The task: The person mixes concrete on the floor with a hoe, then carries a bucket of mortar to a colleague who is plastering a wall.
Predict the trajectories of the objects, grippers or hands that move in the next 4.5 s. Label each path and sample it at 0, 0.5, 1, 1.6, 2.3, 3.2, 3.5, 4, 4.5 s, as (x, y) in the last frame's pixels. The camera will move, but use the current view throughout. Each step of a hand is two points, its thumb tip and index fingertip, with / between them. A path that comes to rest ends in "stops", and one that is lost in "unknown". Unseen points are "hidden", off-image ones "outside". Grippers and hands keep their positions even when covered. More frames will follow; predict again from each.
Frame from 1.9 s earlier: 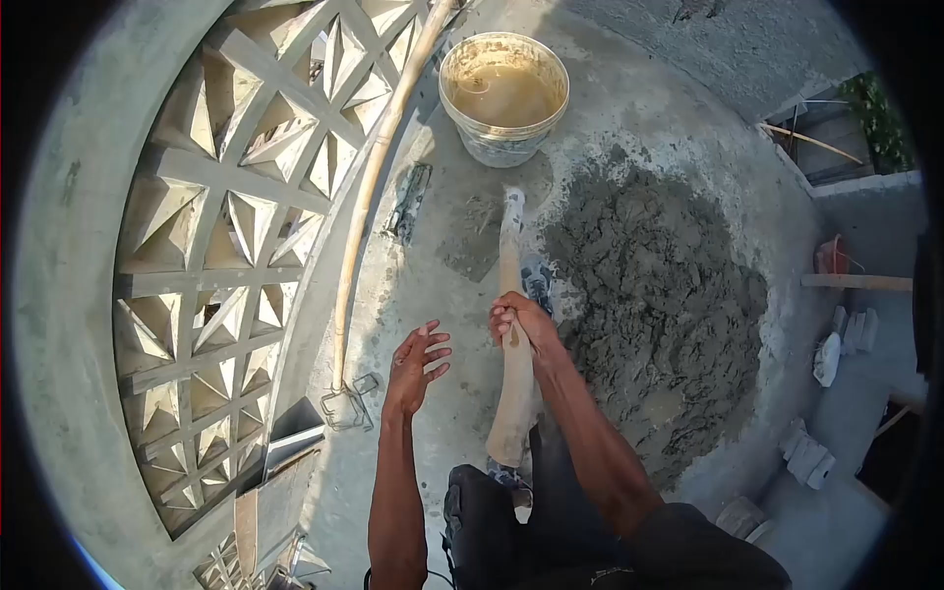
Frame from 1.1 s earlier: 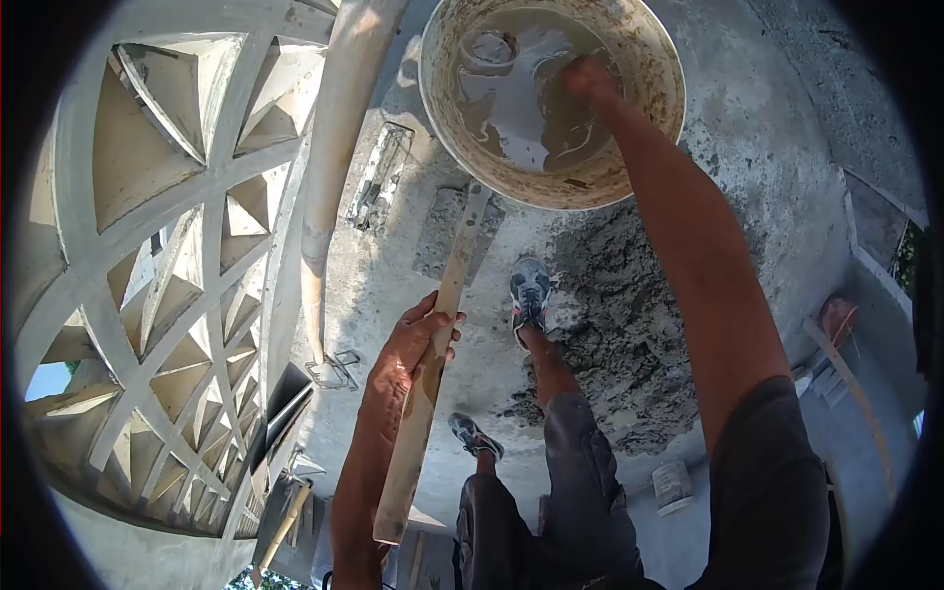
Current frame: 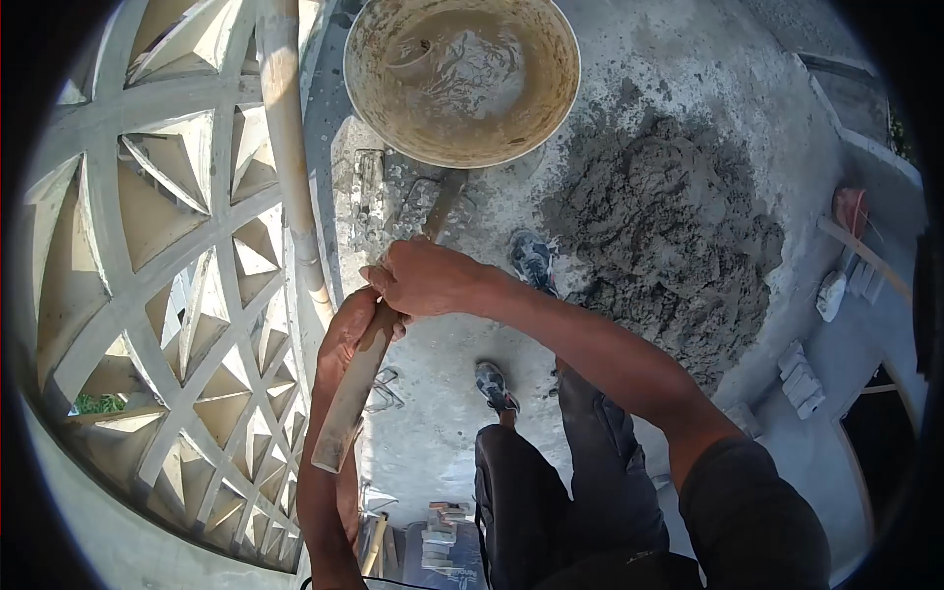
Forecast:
wooden-handled hoe: (395, 295) (497, 415) (661, 488) (649, 444) (633, 440) (646, 447) (629, 454) (620, 447) (628, 441)
left hand: (384, 299)/(395, 290) (483, 455)/(475, 427) (606, 543)/(628, 523) (597, 496)/(588, 489) (581, 497)/(573, 494) (594, 497)/(587, 495) (572, 510)/(566, 509) (580, 513)/(573, 514) (603, 503)/(595, 508)
right hand: (377, 279)/(402, 297) (649, 437)/(656, 424) (680, 459)/(671, 456) (664, 424)/(663, 425) (646, 428)/(647, 428) (662, 426)/(662, 428) (638, 449)/(640, 446) (627, 435)/(628, 432) (636, 417)/(637, 412)

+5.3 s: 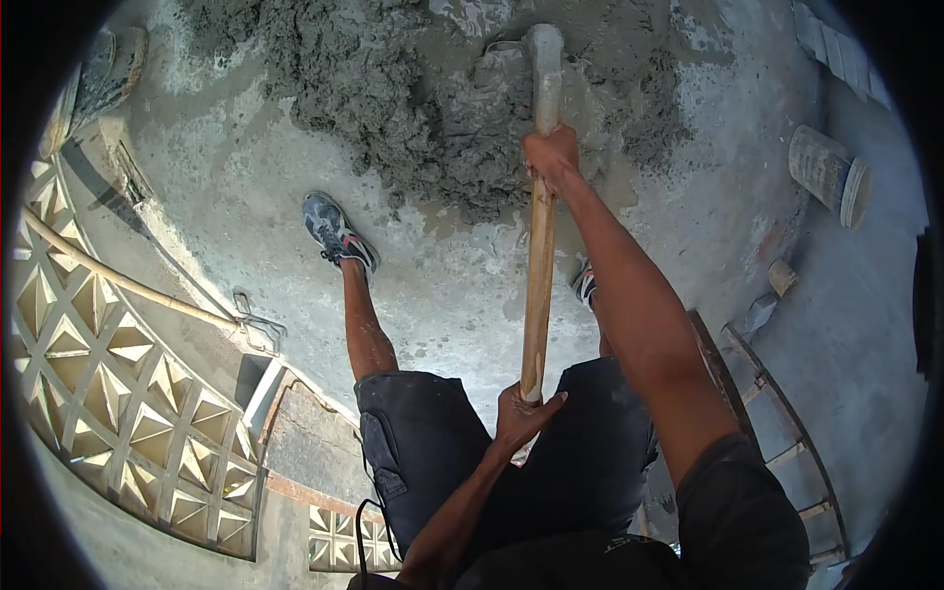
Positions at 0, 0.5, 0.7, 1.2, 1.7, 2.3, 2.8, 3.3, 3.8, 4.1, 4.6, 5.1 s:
wooden-handled hoe: (543, 199) (533, 154) (483, 180) (620, 172) (718, 202) (669, 178) (675, 241) (612, 244) (577, 310) (643, 219) (549, 241) (489, 160)
left hand: (567, 394)/(541, 406) (517, 344)/(505, 353) (536, 385)/(512, 404) (524, 360)/(507, 359) (604, 326)/(589, 324) (580, 296)/(577, 288) (520, 388)/(521, 385) (499, 373)/(499, 363) (413, 492)/(409, 485) (549, 387)/(539, 375) (437, 433)/(429, 423) (562, 364)/(551, 378)
right hand: (529, 138)/(534, 142) (515, 73)/(529, 76) (466, 132)/(478, 125) (628, 120)/(632, 126) (735, 168)/(736, 172) (666, 148)/(656, 157) (683, 227)/(672, 232) (607, 211)/(601, 220) (586, 269)/(588, 273) (647, 165)/(652, 170) (539, 214)/(546, 219) (467, 119)/(479, 116)

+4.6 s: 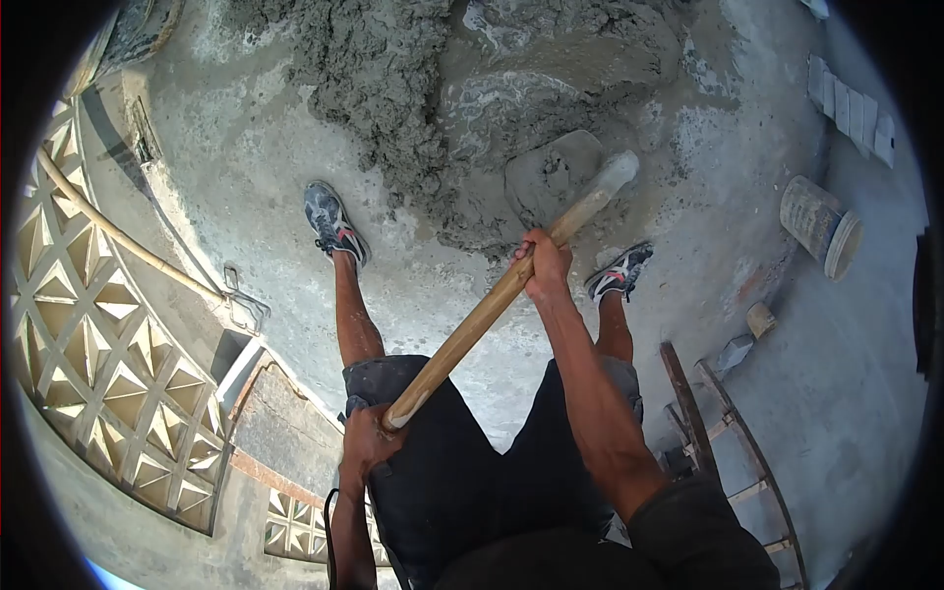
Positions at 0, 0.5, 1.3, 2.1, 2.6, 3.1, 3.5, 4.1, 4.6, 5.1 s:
wooden-handled hoe: (534, 258) (490, 177) (485, 229) (491, 225) (384, 137) (431, 177) (267, 156) (515, 211) (389, 197) (590, 228)
left hand: (407, 424)/(401, 414) (532, 373)/(521, 385) (543, 418)/(531, 433) (536, 421)/(528, 427) (482, 326)/(472, 339) (514, 406)/(511, 411) (395, 253)/(393, 273) (680, 429)/(677, 436) (542, 337)/(539, 355) (662, 469)/(646, 479)
right hand: (528, 232)/(534, 237) (475, 135)/(486, 134) (464, 209)/(477, 204) (468, 205)/(480, 202) (336, 122)/(354, 103) (377, 229)/(384, 214) (259, 135)/(272, 112) (520, 257)/(517, 234) (365, 185)/(373, 182) (575, 261)/(579, 243)

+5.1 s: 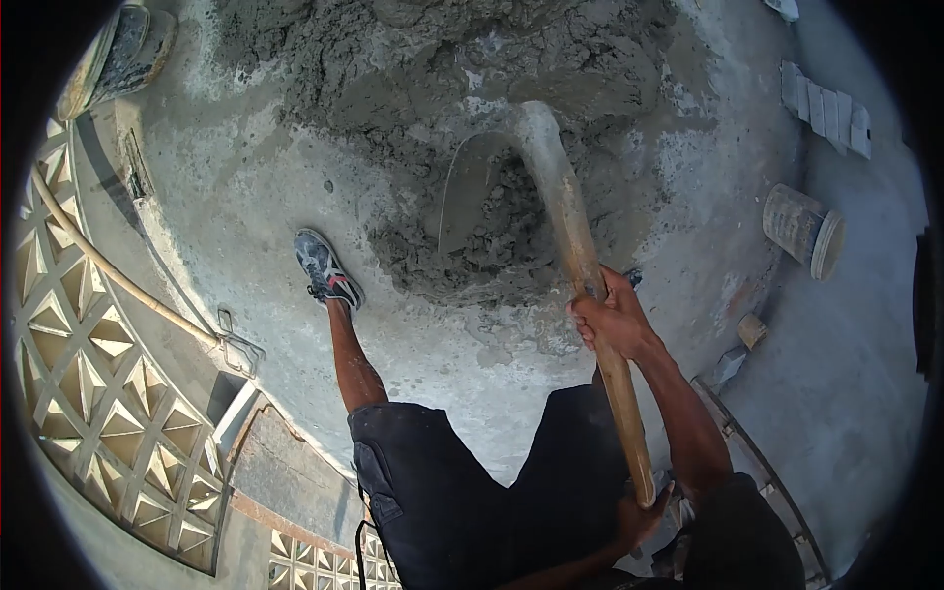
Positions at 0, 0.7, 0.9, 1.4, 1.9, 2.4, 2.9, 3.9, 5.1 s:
wooden-handled hoe: (583, 265) (540, 258) (594, 213) (545, 252) (583, 210) (670, 264) (606, 267) (648, 275) (526, 300)
left hand: (668, 487)/(652, 499) (518, 443)/(502, 451) (492, 381)/(483, 380) (518, 441)/(504, 446) (544, 375)/(523, 382) (548, 419)/(536, 413) (563, 424)/(526, 418) (582, 420)/(568, 420) (452, 477)/(440, 470)
right hand: (571, 301)/(573, 282) (523, 258)/(535, 249) (567, 199)/(581, 194) (531, 258)/(542, 248) (582, 164)/(590, 166) (663, 257)/(669, 254) (595, 216)/(595, 219) (645, 241)/(648, 240) (511, 274)/(518, 279)

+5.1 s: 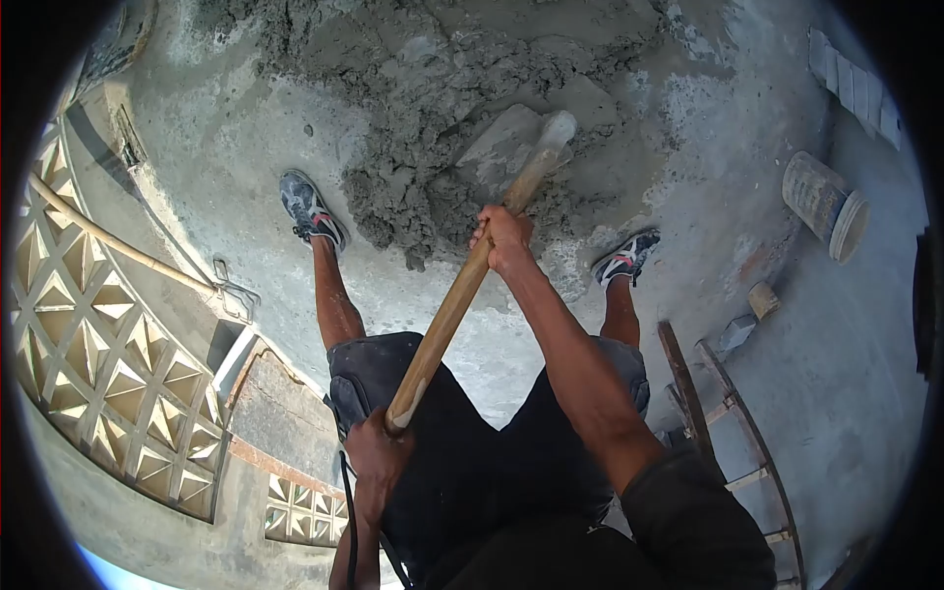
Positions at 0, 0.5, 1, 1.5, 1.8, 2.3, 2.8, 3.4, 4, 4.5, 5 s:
wooden-handled hoe: (490, 239) (555, 199) (535, 155) (477, 291) (518, 367) (505, 310) (543, 277) stops
left hand: (403, 425)/(392, 418) (476, 368)/(456, 366) (461, 370)/(442, 379) (389, 477)/(362, 476) (305, 493)/(296, 465) (434, 532)/(400, 495) unknown
right hand: (480, 211)/(489, 216) (551, 149)/(554, 152) (505, 91)/(519, 93) (462, 263)/(470, 263) (471, 364)/(484, 371) (486, 321)/(500, 311) (591, 487)/(618, 386) (806, 410)/(801, 382) (813, 403)/(813, 385) (746, 388)/(740, 383) (617, 533)/(621, 518)

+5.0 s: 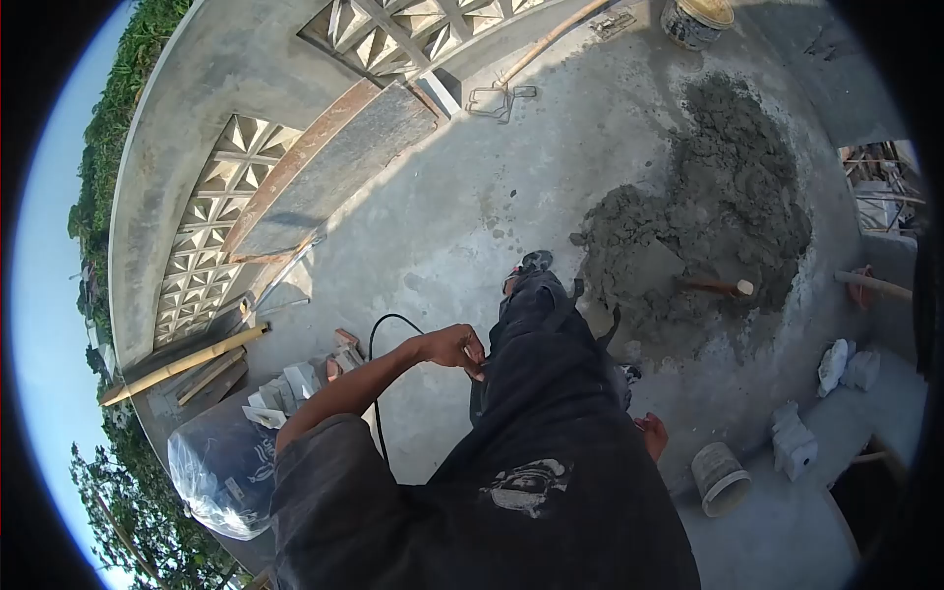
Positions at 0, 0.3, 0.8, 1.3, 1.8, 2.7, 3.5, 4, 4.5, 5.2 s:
left hand: (479, 378)/(480, 372) (422, 360)/(411, 353) (395, 354)/(405, 356) (390, 381)/(397, 377) (408, 400)/(413, 392) (319, 316)/(348, 316) (401, 332)/(416, 325) (428, 325)/(437, 318) (411, 319)/(421, 310) (416, 331)/(429, 321)
right hand: (648, 417)/(648, 413) (613, 354)/(619, 342) (578, 400)/(584, 388) (410, 387)/(402, 364) (417, 401)/(409, 386) (583, 393)/(588, 380) (454, 443)/(455, 438) (575, 390)/(583, 376) (429, 329)/(431, 325) (440, 305)/(429, 298)

